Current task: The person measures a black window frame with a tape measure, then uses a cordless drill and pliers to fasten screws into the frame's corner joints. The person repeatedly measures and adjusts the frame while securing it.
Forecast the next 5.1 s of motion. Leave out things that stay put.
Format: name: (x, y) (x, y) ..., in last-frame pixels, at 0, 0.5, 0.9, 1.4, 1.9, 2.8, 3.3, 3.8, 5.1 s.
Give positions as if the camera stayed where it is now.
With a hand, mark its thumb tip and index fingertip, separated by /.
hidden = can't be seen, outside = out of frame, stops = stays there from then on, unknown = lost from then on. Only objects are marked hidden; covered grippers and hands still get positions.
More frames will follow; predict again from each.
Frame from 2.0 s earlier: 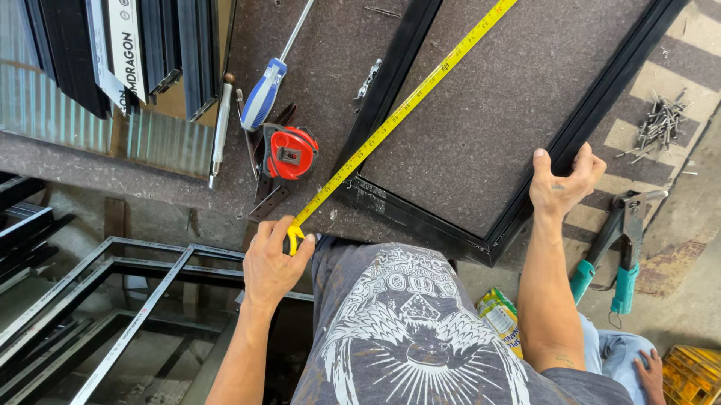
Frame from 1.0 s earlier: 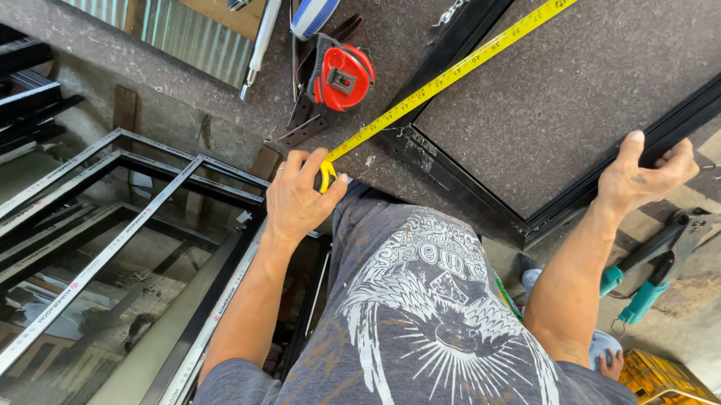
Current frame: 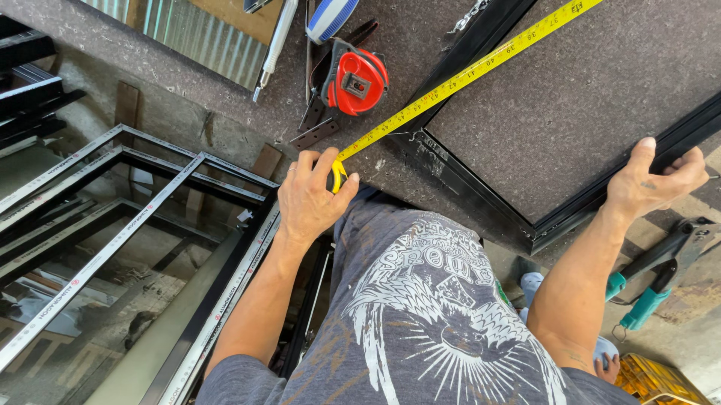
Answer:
yellow and black tape measure: (336, 177) (338, 179) (339, 175) (339, 175) (337, 175) (337, 173) (341, 166) (381, 188) (542, 128)
black window frame: (471, 189) (471, 192) (473, 185) (476, 183) (474, 179) (473, 184) (472, 187) (467, 188) (468, 206)
left hand: (356, 179)/(336, 153) (356, 179)/(338, 152) (358, 177)/(339, 152) (355, 179)/(337, 154) (356, 177)/(336, 152) (357, 175)/(339, 150) (363, 175)/(349, 147) (398, 202)/(393, 173) (562, 139)/(560, 94)
right hand: (643, 158)/(687, 151) (643, 154)/(688, 147) (643, 152)/(687, 146) (646, 143)/(691, 137) (649, 141)/(693, 133) (644, 144)/(685, 138) (642, 149)/(683, 142) (635, 151)/(678, 146) (632, 154)/(679, 153)

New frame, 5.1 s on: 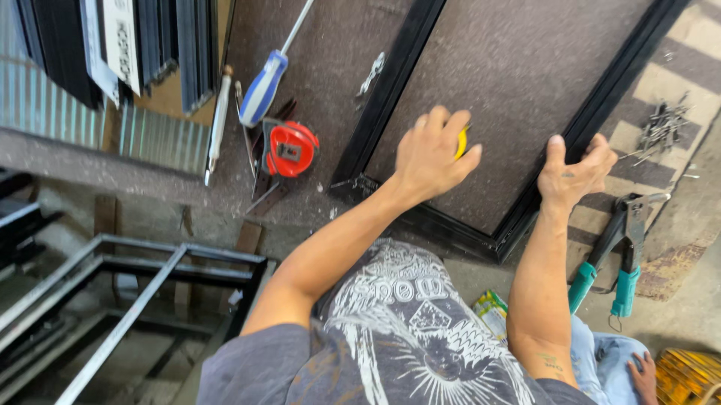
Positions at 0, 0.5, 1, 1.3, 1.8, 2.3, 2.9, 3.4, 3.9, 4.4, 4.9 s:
yellow and black tape measure: (460, 142) (441, 139) stops
black window frame: (426, 220) (423, 207) (418, 208) (418, 209) (417, 210) (414, 206) (408, 207) (408, 205) (406, 203) (404, 197) (401, 201)
left hand: (477, 150)/(464, 110) (370, 192)/(313, 156) (370, 172)/(325, 145) (365, 172)/(326, 142) (362, 174)/(324, 143) (361, 172)/(325, 141) (355, 182)/(319, 139) (320, 190)/(327, 155) (322, 187)/(325, 157) (322, 189)/(325, 156) (340, 198)/(318, 146)
right hand: (557, 144)/(595, 136) (563, 148)/(597, 136) (565, 148)/(597, 137) (562, 149)/(593, 136) (558, 145)/(589, 133) (558, 145)/(595, 136) (556, 135)/(595, 123) (554, 132)/(587, 119) (556, 129)/(592, 118) (549, 121)/(590, 114) (547, 118)/(609, 102)

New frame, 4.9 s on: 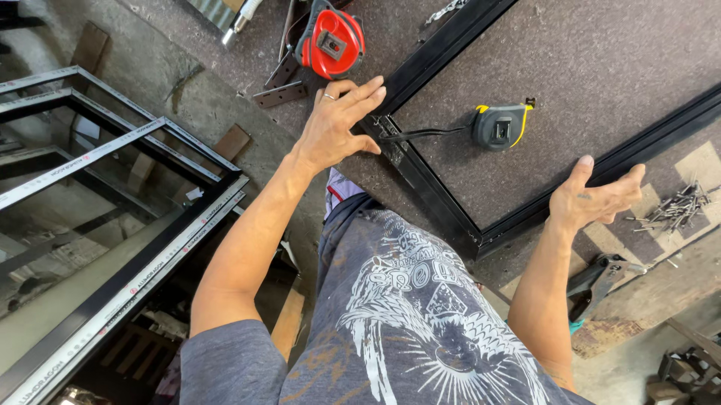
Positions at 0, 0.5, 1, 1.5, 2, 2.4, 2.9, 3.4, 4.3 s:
black window frame: (426, 183) (428, 188) (419, 195) (420, 192) (418, 187) (409, 188) (410, 186) (399, 187) (414, 190)
left hand: (376, 153)/(383, 90) (375, 154)/(382, 96) (368, 156)/(374, 103) (372, 156)/(380, 102) (369, 151)/(377, 94) (362, 157)/(368, 97) (362, 158)/(363, 86) (353, 156)/(364, 95) (359, 161)/(371, 105)
right hand: (586, 162)/(646, 169) (582, 168)/(641, 172) (560, 172)/(620, 172) (560, 178)/(617, 175) (567, 177)/(621, 180) (573, 185)/(620, 192) (581, 188)/(628, 196) (544, 209)/(615, 210) (554, 199)/(609, 204)

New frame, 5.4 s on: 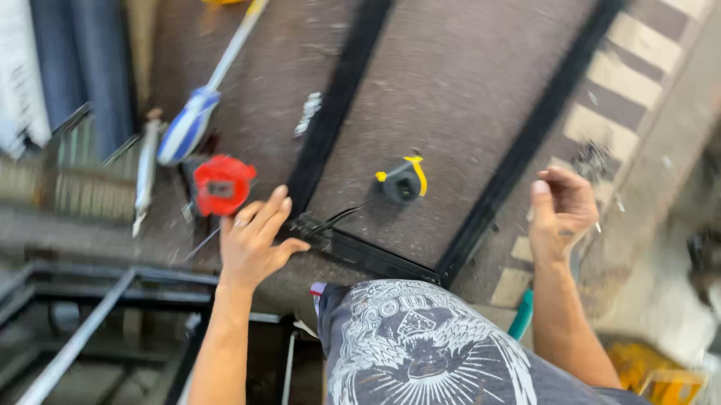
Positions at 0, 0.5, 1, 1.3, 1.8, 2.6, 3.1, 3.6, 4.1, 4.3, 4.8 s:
black window frame: (366, 254) (341, 282) (333, 283) (334, 278) (339, 282) (340, 281) (336, 280) (336, 287) (338, 288) (335, 287) (344, 272)
orange cordless drill: hidden hidden hidden hidden (533, 251) (415, 296) (400, 310) (392, 326) (389, 325) (374, 330) (547, 173)
left hand: (305, 245)/(285, 203) (284, 261)/(272, 210) (295, 270)/(266, 204) (297, 269)/(275, 205) (302, 268)/(297, 216) (313, 265)/(307, 215) (310, 266)/(306, 216) (310, 271)/(307, 225) (311, 269)/(308, 227) (310, 266)/(306, 221) (304, 259)/(299, 209)

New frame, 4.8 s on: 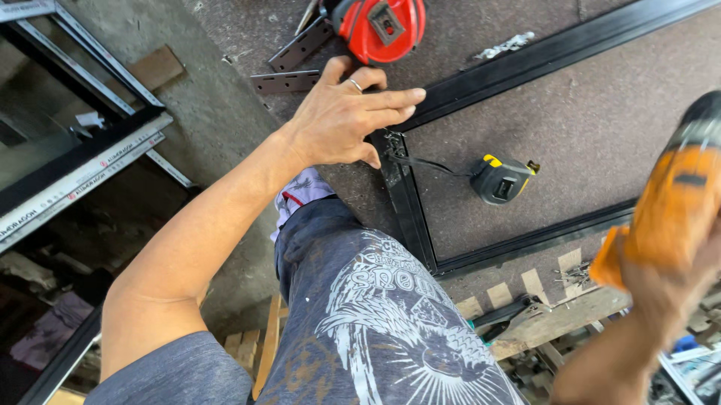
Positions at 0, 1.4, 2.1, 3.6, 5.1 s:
black window frame: (411, 202) (394, 200) (395, 198) (398, 195) (391, 167)
orange cordless drill: (673, 208) (634, 119) stops
left hand: (369, 169)/(405, 114) (351, 159)/(380, 99) (359, 149)/(384, 84) (352, 145)/(369, 91) (353, 141)/(351, 60)
right hand: (623, 218)/(683, 192) (489, 213)/(529, 207) (485, 210)/(523, 198) (479, 207)/(516, 200) (486, 198)/(527, 188)

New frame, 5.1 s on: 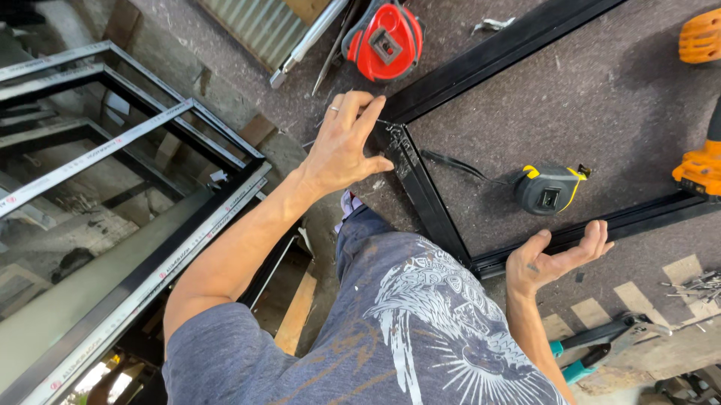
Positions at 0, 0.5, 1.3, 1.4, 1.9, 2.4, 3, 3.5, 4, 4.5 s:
left hand: (387, 172)/(382, 99) (370, 144)/(381, 94) (408, 173)/(388, 87) (409, 172)/(389, 87) (407, 174)/(386, 91) (405, 174)/(389, 88) (407, 169)/(398, 80) (408, 167)/(402, 78) (407, 170)/(400, 82) (405, 170)/(399, 85)
right hand: (545, 236)/(594, 223) (546, 232)/(593, 222) (546, 230)/(592, 219) (548, 230)/(594, 220) (552, 229)/(596, 223) (547, 231)/(595, 225) (548, 234)/(618, 226) (577, 227)/(643, 223) outside outside

